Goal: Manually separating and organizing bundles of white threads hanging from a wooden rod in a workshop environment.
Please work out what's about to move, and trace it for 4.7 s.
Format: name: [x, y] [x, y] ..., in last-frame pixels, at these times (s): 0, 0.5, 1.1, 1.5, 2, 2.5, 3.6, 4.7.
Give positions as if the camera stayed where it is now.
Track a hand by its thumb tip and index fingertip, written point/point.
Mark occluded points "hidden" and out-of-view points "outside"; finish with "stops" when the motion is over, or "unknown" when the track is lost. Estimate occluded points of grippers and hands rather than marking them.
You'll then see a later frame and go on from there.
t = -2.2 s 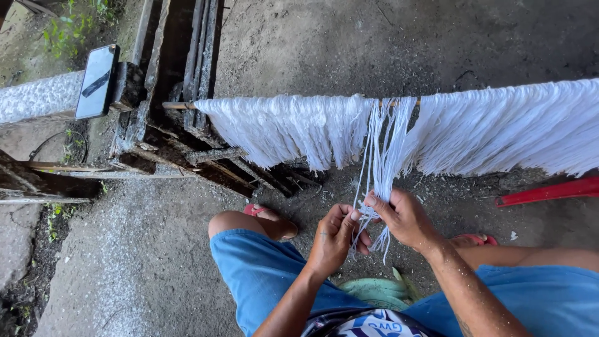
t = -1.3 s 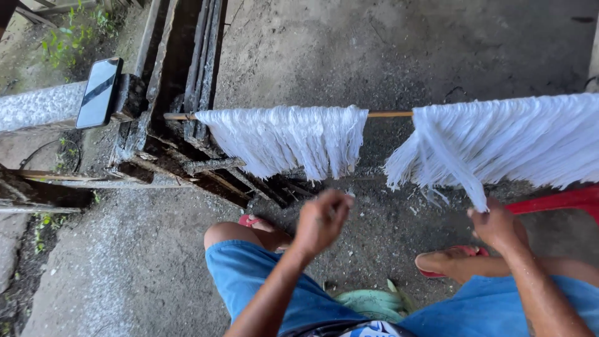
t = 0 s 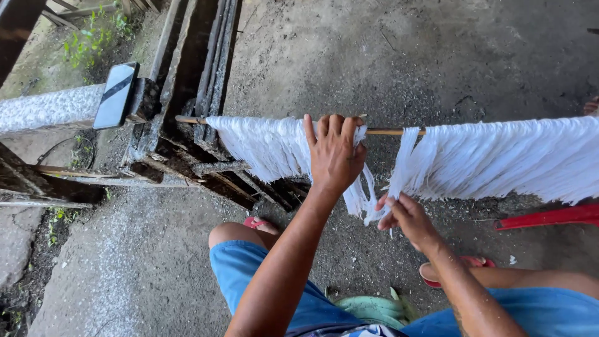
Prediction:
white thread bundle: [400, 175] [403, 192] [401, 187] [405, 177] [406, 180] [401, 175] [401, 178] [393, 181]
left hand: [358, 147]/[356, 125] [375, 188]/[385, 174] [406, 201]/[402, 191] [379, 192]/[381, 198] [401, 196]/[394, 193] [377, 194]/[377, 184] [384, 218]/[382, 221] [357, 208]/[360, 212]
right hand: [389, 198]/[381, 201] [394, 238]/[381, 245] [413, 218]/[401, 216] [428, 203]/[421, 202] [422, 209]/[419, 206] [408, 201]/[408, 205] [399, 208]/[388, 205] [392, 207]/[393, 211]

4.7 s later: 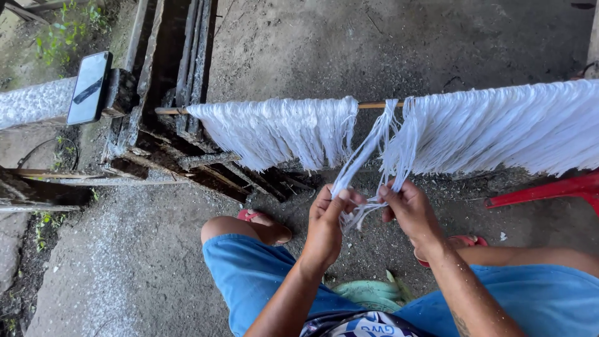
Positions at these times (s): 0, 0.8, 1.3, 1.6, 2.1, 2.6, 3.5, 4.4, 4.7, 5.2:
white thread bundle: [382, 161] [384, 159] [385, 159] [389, 156] [387, 160] [390, 159] [391, 157] [395, 149] [383, 160] [394, 169]
left hand: [346, 190]/[350, 193] [365, 196]/[369, 206] [372, 189]/[371, 197] [342, 182]/[343, 186] [373, 187]/[370, 189] [360, 205]/[358, 205] [353, 213]/[354, 219] [338, 207]/[338, 210] [351, 220]/[351, 223] [366, 244]/[366, 248]
right hand: [383, 188]/[383, 191] [399, 183]/[398, 185] [370, 187]/[371, 190] [383, 189]/[379, 189] [378, 197]/[378, 200] [377, 195]/[375, 189] [392, 191]/[384, 186] [393, 180]/[398, 179] [361, 199]/[357, 202] [390, 207]/[389, 219]

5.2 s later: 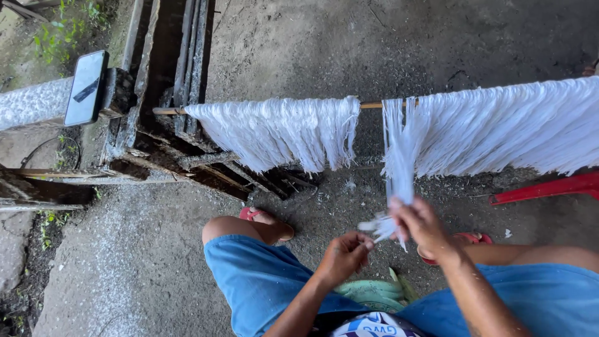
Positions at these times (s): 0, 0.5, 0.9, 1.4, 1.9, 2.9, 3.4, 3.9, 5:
white thread bundle: [400, 168] [405, 136] hidden hidden hidden hidden hidden hidden hidden
white thread bundle: hidden [343, 130] [369, 125] [386, 122] [398, 141] [397, 158] [395, 172] [387, 157] [389, 162]
left hand: [371, 245]/[371, 249] [338, 109]/[342, 97] [338, 106]/[339, 99] [339, 116]/[338, 101] [332, 122]/[333, 109] [370, 174]/[370, 169] [382, 157]/[390, 162] [384, 169]/[379, 171] [368, 182]/[380, 185]
right hand: [395, 207]/[394, 219] [373, 172]/[373, 162] [395, 115]/[398, 110] [402, 107]/[400, 109] [399, 127]/[397, 131] [389, 194]/[383, 198] [395, 208]/[376, 212] [394, 164]/[392, 164] [391, 165]/[383, 172]

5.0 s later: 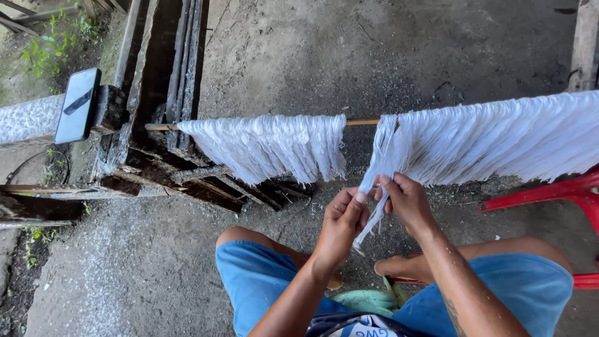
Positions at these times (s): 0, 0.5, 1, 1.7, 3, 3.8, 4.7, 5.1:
white thread bundle: [380, 173] [376, 169] [373, 168] [374, 169] [371, 174] [371, 176] [369, 180] [375, 175]
left hand: [361, 193]/[372, 195] [368, 202]/[363, 202] [357, 194]/[364, 201] [345, 198]/[351, 200] [365, 210]/[364, 214] [364, 221]/[359, 222] [359, 229]/[355, 231] [359, 228]/[358, 236]
right hand: [383, 175]/[375, 183] [376, 196]/[373, 204] [397, 196]/[387, 197] [389, 203]/[383, 203] [369, 207]/[366, 205] [368, 213]/[365, 210] [365, 220]/[365, 220] [379, 216]/[379, 217]

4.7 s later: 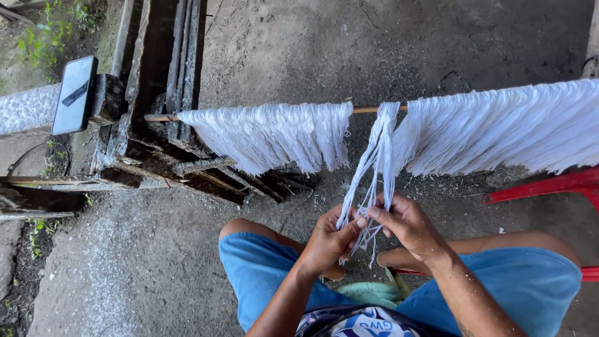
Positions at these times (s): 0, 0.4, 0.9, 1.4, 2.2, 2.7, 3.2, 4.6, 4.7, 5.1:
white thread bundle: [376, 170] [381, 166] [384, 168] [384, 171] [376, 171] [357, 172] [380, 168] [379, 164] stops
left hand: [365, 221]/[361, 223] [365, 220]/[364, 228] [378, 208]/[373, 213] [375, 229]/[371, 233] [357, 235]/[359, 245] [329, 225]/[329, 243] [363, 225]/[365, 235] [357, 194]/[362, 193] [375, 198]/[371, 191] [367, 200]/[367, 206]
right hand: [371, 212]/[370, 211] [385, 207]/[384, 208] [378, 218]/[377, 218] [381, 218]/[379, 218] [382, 209]/[374, 205] [400, 171]/[391, 180] [364, 197]/[364, 201] [384, 200]/[383, 200] [373, 206]/[374, 204] [383, 199]/[383, 200]

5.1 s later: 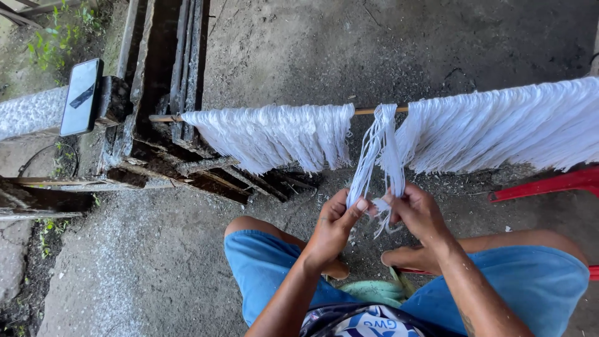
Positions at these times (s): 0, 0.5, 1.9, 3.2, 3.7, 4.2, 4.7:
left hand: [370, 199]/[369, 205] [382, 218]/[375, 215] [358, 204]/[362, 218] [367, 217]/[365, 221] [353, 215]/[352, 227] [370, 227]/[368, 230] [357, 237]/[366, 218]
right hand: [386, 199]/[387, 199] [370, 196]/[368, 191] [383, 182]/[383, 174] [375, 209]/[373, 213] [381, 204]/[384, 204] [393, 202]/[393, 196] [382, 215]/[383, 204]

